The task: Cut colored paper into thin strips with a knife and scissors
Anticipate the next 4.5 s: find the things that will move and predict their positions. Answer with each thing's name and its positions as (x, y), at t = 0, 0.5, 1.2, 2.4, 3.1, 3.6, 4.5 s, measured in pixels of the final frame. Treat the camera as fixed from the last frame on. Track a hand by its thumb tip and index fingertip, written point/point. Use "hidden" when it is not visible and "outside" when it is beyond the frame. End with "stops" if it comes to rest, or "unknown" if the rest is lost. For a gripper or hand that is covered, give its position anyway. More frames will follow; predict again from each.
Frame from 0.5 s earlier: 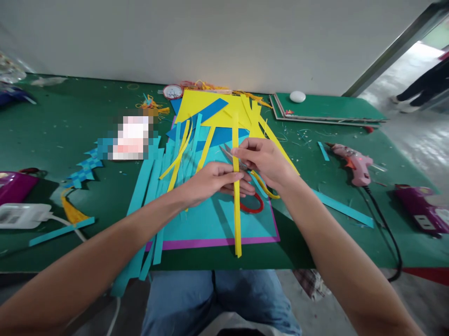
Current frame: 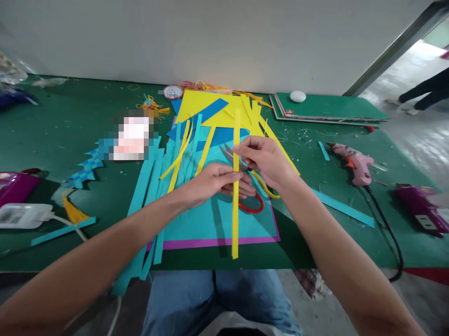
yellow paper strip: (236, 182) (235, 172) (236, 168) (236, 156) (236, 151) (237, 138) (243, 128)

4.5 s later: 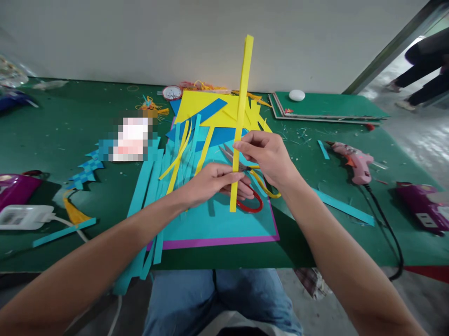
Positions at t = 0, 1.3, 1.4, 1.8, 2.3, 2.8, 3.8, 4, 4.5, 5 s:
yellow paper strip: (240, 128) (234, 152) (236, 160) (245, 180) (240, 166) (232, 181) (224, 221) (225, 221) (227, 214) (232, 197)
left hand: (246, 175)/(250, 186) (242, 164)/(243, 177) (246, 172)/(244, 185) (254, 193)/(247, 209) (246, 180)/(245, 192) (240, 164)/(245, 174) (245, 170)/(242, 184) (246, 173)/(244, 182) (247, 176)/(243, 185) (246, 171)/(244, 179)
right hand: (233, 144)/(245, 153) (228, 152)/(241, 158) (233, 147)/(245, 153) (259, 132)/(267, 136) (287, 106)/(284, 119) (231, 155)/(240, 165) (229, 154)/(238, 164) (232, 149)/(239, 160) (236, 145)/(241, 155) (231, 157)/(239, 166)

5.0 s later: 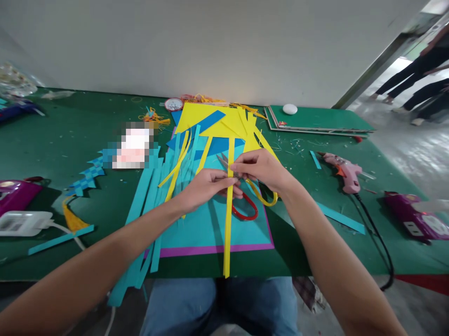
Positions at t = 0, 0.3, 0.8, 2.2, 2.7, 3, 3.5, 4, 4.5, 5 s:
yellow paper strip: (229, 205) (232, 200) (249, 174) (202, 165) (170, 144) (173, 144) (203, 166) (207, 167) (178, 145) (170, 140)
red and yellow scissors: (244, 189) (244, 189) (244, 189) (237, 182) (251, 152) (278, 142) (277, 159) (267, 130) (220, 132) (223, 130)
yellow paper strip: (202, 163) (202, 163) (202, 163) (202, 163) (202, 163) (202, 163) (202, 163) (202, 163) (202, 163) (193, 183)
yellow paper strip: hidden hidden hidden hidden hidden hidden (243, 202) (243, 202) (243, 202) (232, 194)
left hand: (242, 180)/(241, 188) (245, 185)/(241, 194) (249, 204)/(250, 206) (198, 139)/(199, 146) (163, 124)/(167, 129) (169, 128)/(172, 133) (200, 141)/(204, 149) (205, 144)/(207, 154) (171, 124)/(174, 134) (160, 122)/(163, 129)
right hand: (229, 168)/(236, 175) (233, 159)/(242, 169) (258, 143)/(264, 151) (243, 196)/(239, 174) (248, 153)/(249, 139) (259, 131)/(268, 121) (279, 166)/(270, 148) (254, 136)/(258, 120) (218, 154)/(217, 138) (192, 184)/(196, 158)

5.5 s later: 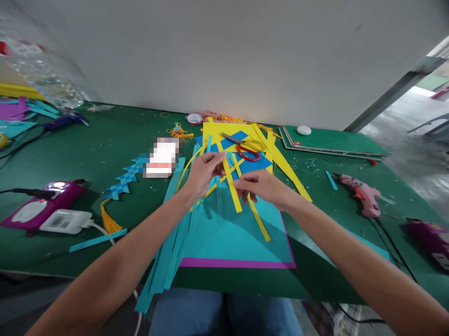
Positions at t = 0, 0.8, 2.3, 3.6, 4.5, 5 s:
yellow paper strip: (225, 166) (244, 182) (234, 188) (243, 193) (243, 197) (238, 190)
yellow paper strip: (253, 205) (240, 201) hidden hidden hidden hidden
left hand: (229, 153)/(225, 163) (237, 220)/(238, 201) (248, 234)/(253, 223) (250, 249)/(256, 240) (250, 253)/(253, 241) (243, 243)/(245, 231)
right hand: (233, 179)/(236, 191) (251, 199)/(258, 210) (249, 204)/(253, 211) (251, 202)/(241, 186) (240, 159)/(235, 155) (283, 194)/(284, 182)

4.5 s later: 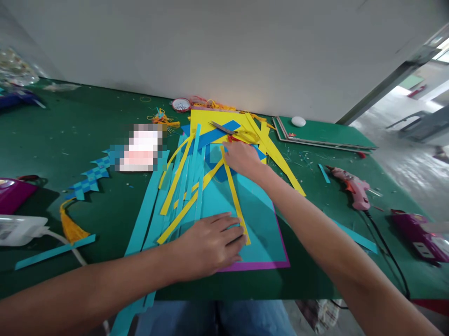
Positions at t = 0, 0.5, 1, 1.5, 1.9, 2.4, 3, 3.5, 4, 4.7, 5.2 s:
yellow paper strip: (234, 193) (230, 186) (228, 180) stops
yellow utility knife: (280, 187) (278, 186) (275, 230) (308, 224) (292, 230) (280, 239) (276, 239) (271, 249) (270, 245) (268, 237) (268, 230)
left hand: (242, 256)/(246, 242) (234, 245)/(237, 231) (227, 230)/(232, 225) (228, 228)/(234, 222) (228, 228)/(233, 223) (228, 229)/(233, 223) (229, 229)/(233, 223) (230, 228)/(230, 224) (229, 228)/(230, 225) stops
right hand: (232, 151)/(226, 147) (277, 190)/(278, 176) (281, 240)/(266, 228) (294, 230)/(285, 213) (285, 231)/(272, 214) (289, 247)/(257, 232) (280, 245)/(254, 231) (275, 257)/(250, 238) (269, 253)/(249, 233) (265, 244)/(247, 228) (261, 234)/(244, 220)

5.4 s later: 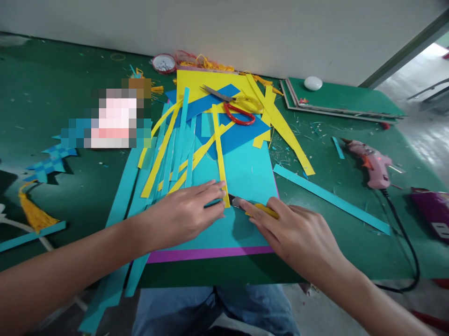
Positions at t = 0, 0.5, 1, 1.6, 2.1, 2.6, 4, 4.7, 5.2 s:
yellow paper strip: (221, 156) (231, 164) (226, 165) (225, 164) (225, 165) (225, 165) (225, 173) (229, 185) (229, 185)
yellow utility knife: (267, 212) (282, 187) (277, 219) (268, 218) (266, 211) (263, 212) (261, 202) (266, 217) (267, 210)
left hand: (221, 213)/(220, 211) (220, 219)/(222, 219) (225, 221)/(222, 213) (223, 218)/(223, 210) (223, 213)/(221, 205) (225, 210)/(224, 205) (226, 218)/(228, 209) (231, 227)/(232, 199) (230, 229)/(230, 203)
right hand: (258, 217)/(240, 202) (274, 190)/(264, 170) (273, 230)/(255, 211) (263, 227)/(241, 210) (267, 217)/(242, 202) (255, 219)/(239, 200) (263, 208)/(238, 191) (266, 223)/(242, 203) (260, 215)/(242, 198)

